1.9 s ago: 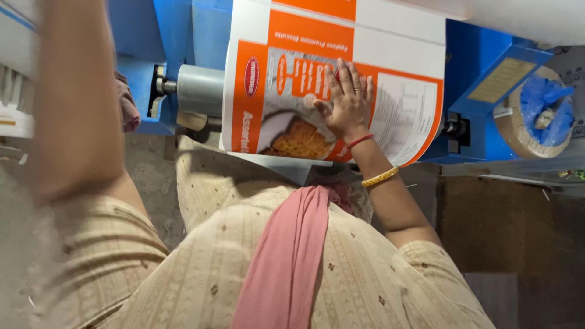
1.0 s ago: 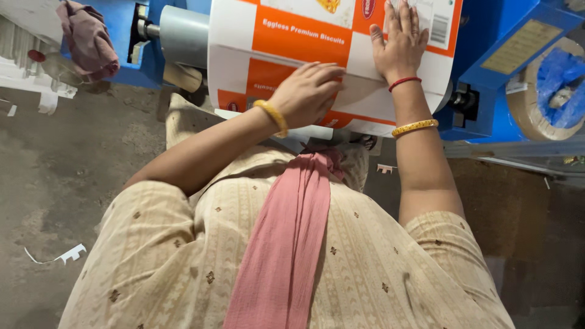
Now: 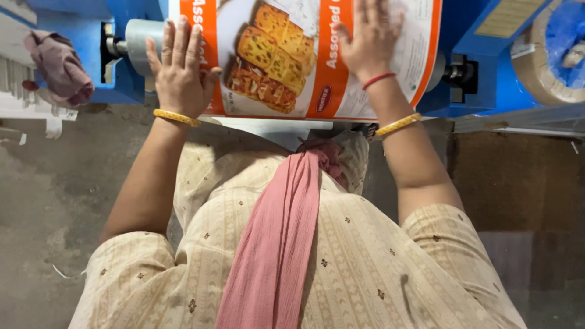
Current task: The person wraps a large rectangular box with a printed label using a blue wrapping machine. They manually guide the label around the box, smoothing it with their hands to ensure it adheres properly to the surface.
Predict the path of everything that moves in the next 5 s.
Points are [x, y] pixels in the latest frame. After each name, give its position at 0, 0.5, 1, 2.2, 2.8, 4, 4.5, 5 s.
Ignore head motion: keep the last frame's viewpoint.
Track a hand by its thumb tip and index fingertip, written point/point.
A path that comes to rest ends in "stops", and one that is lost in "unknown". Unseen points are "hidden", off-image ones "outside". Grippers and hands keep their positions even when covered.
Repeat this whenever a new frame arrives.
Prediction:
roll of orange and white printed cookie packaging sheets: [302, 57] [317, 56] [310, 46] [313, 40] [316, 41] [304, 37] [303, 18] [304, 37]
left hand: [218, 67]/[195, 26] [213, 105]/[205, 87] [220, 79]/[218, 62] [226, 47]/[200, 3] [211, 105]/[203, 77] [220, 17]/outside [208, 63]/[188, 28] [208, 72]/[198, 53]
right hand: [335, 22]/outside [280, 23]/outside [407, 23]/[422, 6] [317, 66]/[333, 28] [339, 15]/outside [388, 53]/[419, 30] [264, 45]/outside outside

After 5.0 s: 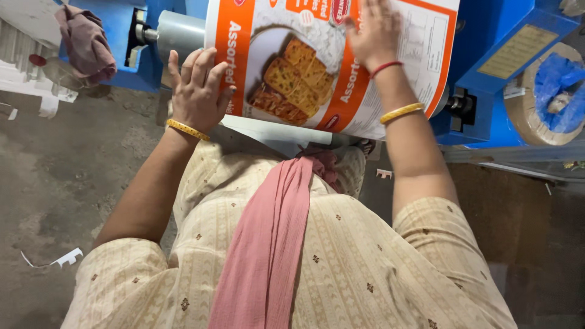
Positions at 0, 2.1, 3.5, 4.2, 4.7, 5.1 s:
roll of orange and white printed cookie packaging sheets: [329, 62] [326, 76] [321, 52] [319, 50] [315, 53] [311, 53]
left hand: [231, 86]/[224, 66] [231, 90]/[224, 56] [255, 12]/outside [229, 81]/[216, 45] [226, 76]/[216, 40] [295, 96]/[298, 61]

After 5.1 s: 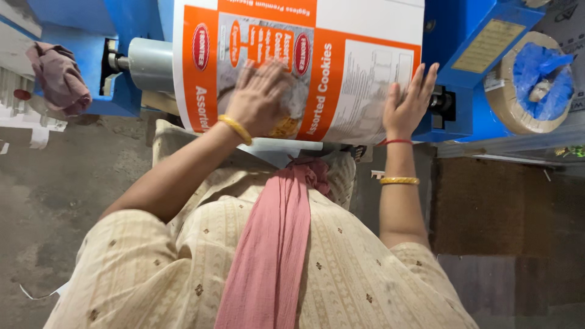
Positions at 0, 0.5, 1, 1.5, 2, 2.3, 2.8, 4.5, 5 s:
roll of orange and white printed cookie packaging sheets: [299, 71] [296, 67] [308, 70] [308, 70] [302, 68] [299, 70] [292, 67] [297, 100] [295, 67]
left hand: [286, 110]/[287, 78] [319, 65]/[315, 25] [215, 52]/[198, 21] [218, 99]/[202, 61] [228, 102]/[221, 69] [281, 129]/[289, 102] [315, 76]/[320, 35] [215, 91]/[204, 61] [312, 93]/[317, 48]
right hand: [396, 84]/[423, 64] [386, 116]/[413, 102] [364, 86]/[387, 65] [251, 77]/[256, 38] [387, 48]/[405, 29] [402, 78]/[428, 62] [389, 108]/[422, 89] [392, 66]/[408, 52] [381, 97]/[398, 74]

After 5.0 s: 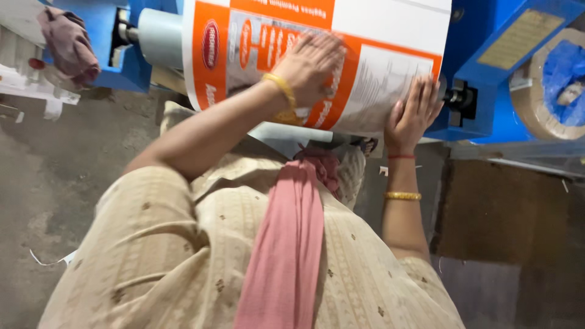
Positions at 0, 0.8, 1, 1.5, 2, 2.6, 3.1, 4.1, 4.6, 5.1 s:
roll of orange and white printed cookie packaging sheets: [315, 64] [326, 57] [328, 57] [327, 53] [311, 51] [317, 60] [327, 62] [324, 62] [323, 63] [328, 69]
left hand: [331, 92]/[341, 46] [257, 26]/outside [252, 57]/[228, 14] [233, 84]/[229, 46] [271, 84]/[268, 39] [311, 35]/outside [245, 50]/[224, 7] [269, 85]/[258, 42] [354, 94]/[368, 52] [248, 16]/outside
right hand: [400, 101]/[420, 79] [368, 86]/[388, 61] [290, 94]/[302, 56] [357, 19]/outside [419, 67]/[445, 47] [414, 104]/[441, 85] [327, 77]/[343, 45] [430, 59]/[452, 38] [410, 97]/[432, 77] [401, 85]/[426, 66]

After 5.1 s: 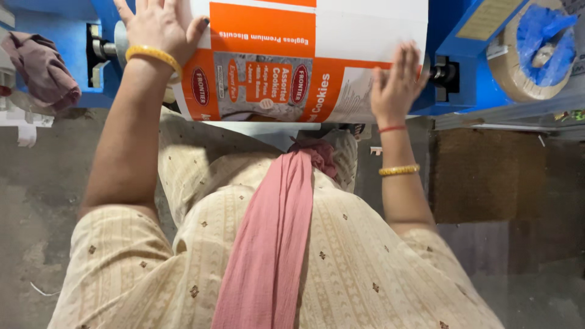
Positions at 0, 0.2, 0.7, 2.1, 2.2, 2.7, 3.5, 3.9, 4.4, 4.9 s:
roll of orange and white printed cookie packaging sheets: [300, 59] [304, 61] [297, 53] [288, 50] [287, 46] [290, 34] [268, 30] [274, 31] [284, 32] [280, 41]
left hand: [205, 16]/outside [212, 43]/[179, 1] [204, 83]/[168, 40] unknown
right hand: [378, 66]/[401, 43] [310, 56]/[321, 22] [272, 35]/outside [377, 77]/[406, 53] [373, 67]/[400, 43] [215, 58]/[216, 9] [362, 33]/[386, 11] [360, 66]/[390, 42] [339, 27]/outside [219, 40]/outside

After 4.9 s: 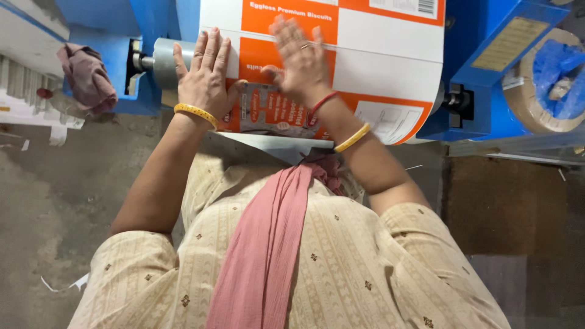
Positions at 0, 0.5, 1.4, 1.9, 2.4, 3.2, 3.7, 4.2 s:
roll of orange and white printed cookie packaging sheets: [320, 69] [308, 76] [314, 73] [321, 60] [317, 66] [300, 74] [307, 61] [321, 69]
left hand: [245, 83]/[224, 38] [253, 85]/[235, 40] [276, 38]/[268, 9] [224, 60]/[205, 24] [229, 80]/[206, 39] [314, 100]/[311, 48] [309, 22]/[296, 4] [220, 26]/[192, 7]
right hand: [264, 67]/[276, 26] [381, 50]/[406, 28] [410, 86]/[437, 61] [311, 44]/[324, 7] unknown

